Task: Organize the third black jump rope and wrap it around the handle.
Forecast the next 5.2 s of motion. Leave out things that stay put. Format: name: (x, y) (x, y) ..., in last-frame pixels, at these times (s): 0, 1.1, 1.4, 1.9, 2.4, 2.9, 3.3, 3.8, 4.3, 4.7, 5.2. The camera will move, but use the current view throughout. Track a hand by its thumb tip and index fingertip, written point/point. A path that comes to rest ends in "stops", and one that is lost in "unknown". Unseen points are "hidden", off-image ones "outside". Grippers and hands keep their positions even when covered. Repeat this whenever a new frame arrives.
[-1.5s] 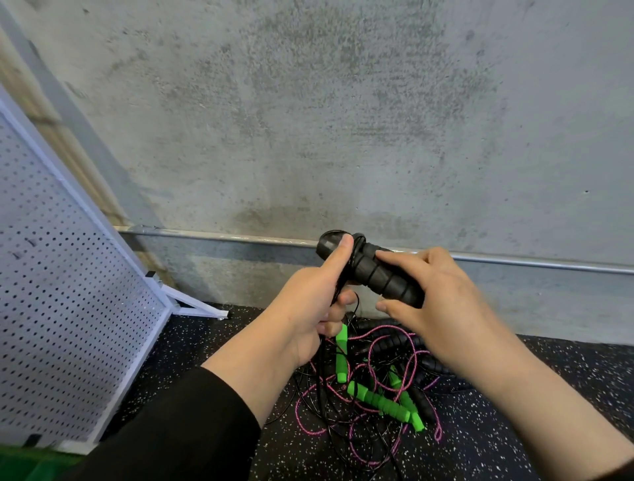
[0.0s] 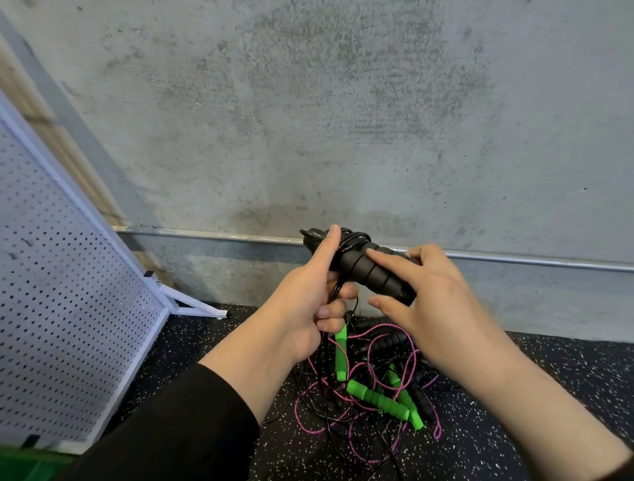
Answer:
black jump rope with foam handles: (363, 265) (388, 246) (378, 257) (376, 257) (374, 251) (380, 240) (389, 249) (385, 251) (372, 252) (361, 262) (362, 266)
left hand: (343, 226)/(360, 273) (348, 227)/(374, 283) (343, 223)/(368, 277) (340, 223)/(365, 268) (352, 232)/(354, 262) (352, 223)/(371, 263) (344, 223)/(372, 280) (336, 226)/(363, 272) (336, 226)/(352, 267) (345, 225)/(358, 277) (356, 229)/(356, 273)
right hand: (367, 298)/(366, 245) (413, 249)/(403, 239) (382, 283)/(393, 240) (383, 290)/(392, 238) (431, 232)/(387, 258) (408, 249)/(389, 253) (399, 268)/(410, 235) (390, 281)/(417, 227) (382, 289)/(389, 252) (376, 300)/(360, 260) (376, 282)/(359, 280)

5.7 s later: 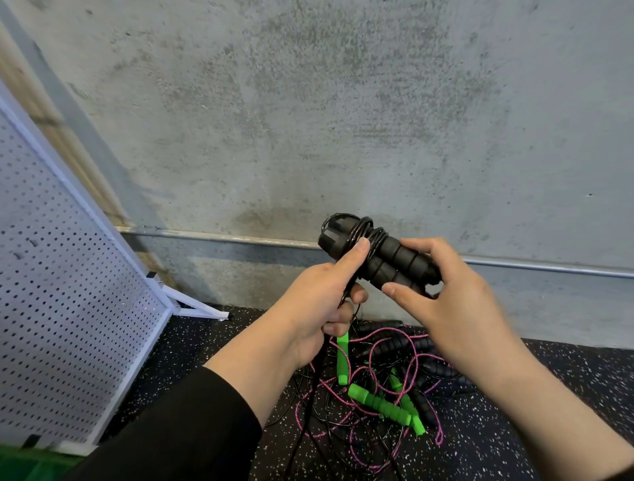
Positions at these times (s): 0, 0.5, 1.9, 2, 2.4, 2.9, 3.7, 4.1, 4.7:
black jump rope with foam handles: (379, 257) (387, 262) (368, 265) (366, 264) (366, 263) (376, 262) (372, 265) (366, 260) (387, 251)
left hand: (368, 238)/(373, 275) (371, 238)/(371, 276) (331, 222)/(388, 277) (337, 224)/(381, 276) (345, 230)/(369, 276) (351, 228)/(377, 275) (342, 229)/(375, 275) (349, 233)/(368, 269) (357, 232)/(385, 289)
right hand: (383, 288)/(396, 253) (419, 249)/(375, 276) (379, 296)/(379, 254) (377, 300)/(375, 257) (373, 300)/(374, 253) (412, 253)/(374, 267) (379, 292)/(374, 251) (420, 243)/(406, 247) (418, 251)/(395, 255)

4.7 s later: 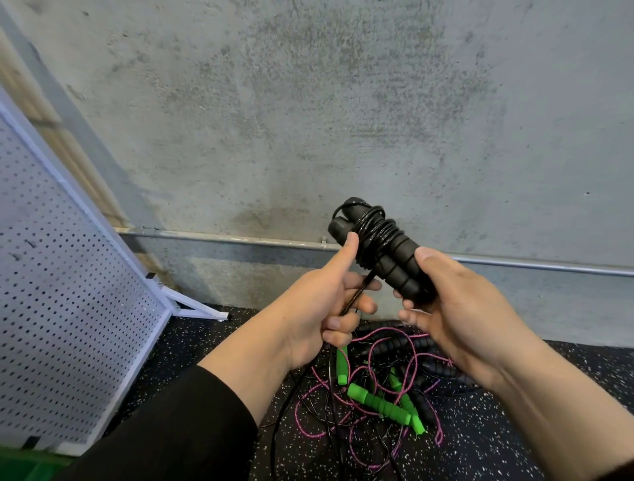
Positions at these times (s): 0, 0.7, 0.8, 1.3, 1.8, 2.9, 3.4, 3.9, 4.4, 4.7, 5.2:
black jump rope with foam handles: (383, 251) (363, 261) (362, 260) (383, 263) (387, 277) (386, 281) (380, 288) (387, 280) (406, 275) (391, 297) (398, 273)
left hand: (353, 232)/(383, 289) (340, 222)/(368, 261) (342, 224)/(366, 263) (359, 231)/(383, 278) (371, 244)/(366, 288) (372, 238)/(387, 285) (374, 264)/(357, 296) (349, 242)/(360, 284) (347, 269)/(368, 265) (352, 271)/(361, 261) (361, 242)/(367, 207)
right hand: (415, 251)/(391, 255) (376, 290)/(376, 262) (372, 287)/(385, 250) (381, 297)/(404, 237) (410, 254)/(374, 285) (395, 263)/(383, 254) (385, 291)/(392, 255) (372, 274)/(381, 267) (401, 245)/(396, 266) (393, 252)/(365, 290) (406, 258)/(378, 240)

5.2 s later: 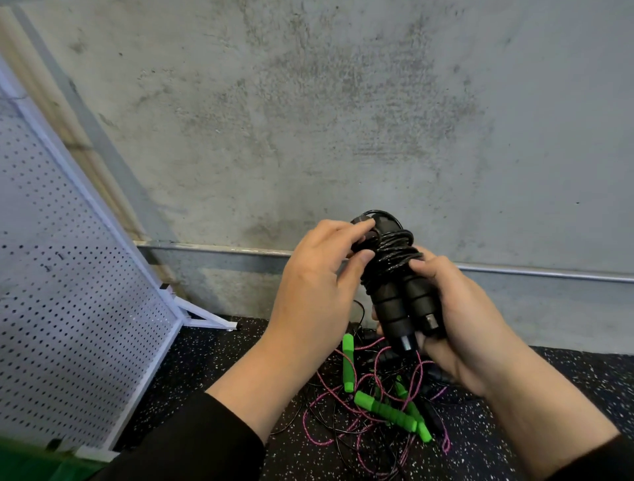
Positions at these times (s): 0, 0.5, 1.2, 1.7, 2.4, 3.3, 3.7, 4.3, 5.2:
black jump rope with foam handles: (396, 276) (409, 278) (402, 290) (395, 289) (399, 285) (405, 282) (407, 282) (413, 290) (402, 290)
left hand: (363, 248)/(368, 218) (371, 249)/(378, 217) (382, 272)/(396, 248) (370, 271)/(387, 242) (368, 283)/(384, 241) (365, 270)/(386, 241) (365, 267)/(384, 239) (377, 276)/(402, 256) (368, 274)/(391, 256)
right hand: (403, 263)/(378, 247) (415, 254)/(395, 257) (399, 269)/(385, 266) (393, 269)/(376, 264) (401, 257)/(381, 257) (411, 268)/(390, 261) (408, 273)/(393, 266) (412, 280)/(393, 272) (401, 283)/(380, 269)

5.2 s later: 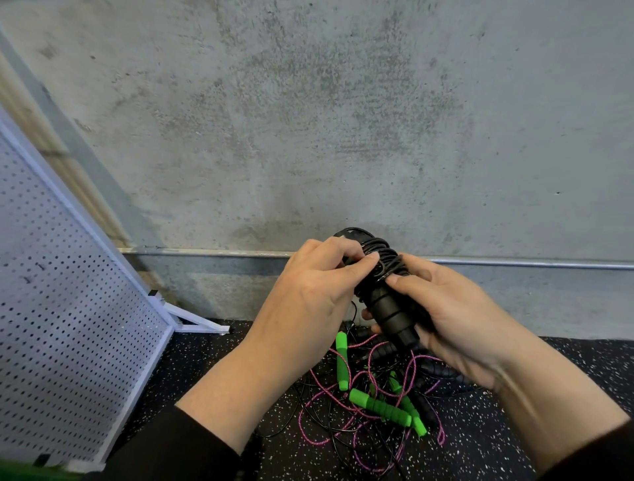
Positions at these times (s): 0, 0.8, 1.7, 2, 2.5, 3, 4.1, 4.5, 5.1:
black jump rope with foam handles: (384, 286) (388, 287) (386, 286) (384, 285) (387, 282) (394, 268) (372, 277) (369, 278) (376, 282)
left hand: (349, 271)/(373, 253) (358, 277)/(375, 259) (359, 278)/(372, 245) (358, 281)/(368, 248) (359, 291)/(373, 246) (336, 253)/(349, 253) (366, 265)/(361, 244) (366, 270)/(362, 243) (359, 265)/(367, 247)
right hand: (383, 279)/(362, 266) (386, 280)/(367, 265) (386, 266)/(369, 264) (389, 282)/(366, 268) (393, 279)/(368, 265) (403, 261)/(382, 264) (377, 262)/(362, 248) (373, 268)/(361, 248) (380, 264)/(381, 257)

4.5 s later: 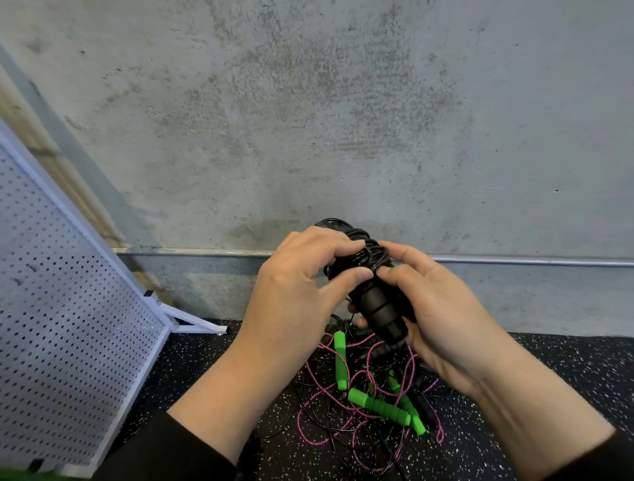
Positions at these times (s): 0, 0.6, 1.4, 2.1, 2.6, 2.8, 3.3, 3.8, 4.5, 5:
black jump rope with foam handles: (369, 279) (376, 283) (376, 284) (373, 288) (372, 285) (376, 273) (374, 273) (378, 269) (368, 275) (353, 301)
left hand: (366, 270)/(362, 243) (358, 265)/(366, 247) (368, 278)/(366, 255) (351, 271)/(365, 264) (348, 256)/(360, 251) (337, 248)/(346, 240) (324, 238)/(339, 229) (329, 238)/(343, 218) (354, 256)/(365, 238) (348, 253)/(361, 255)
right hand: (373, 268)/(360, 247) (379, 264)/(381, 257) (378, 271)/(379, 271) (374, 273)/(374, 274) (379, 266)/(379, 269) (391, 254)/(393, 260) (389, 256)/(387, 257) (393, 251)/(391, 255) (379, 259)/(379, 262) (357, 283)/(362, 285)

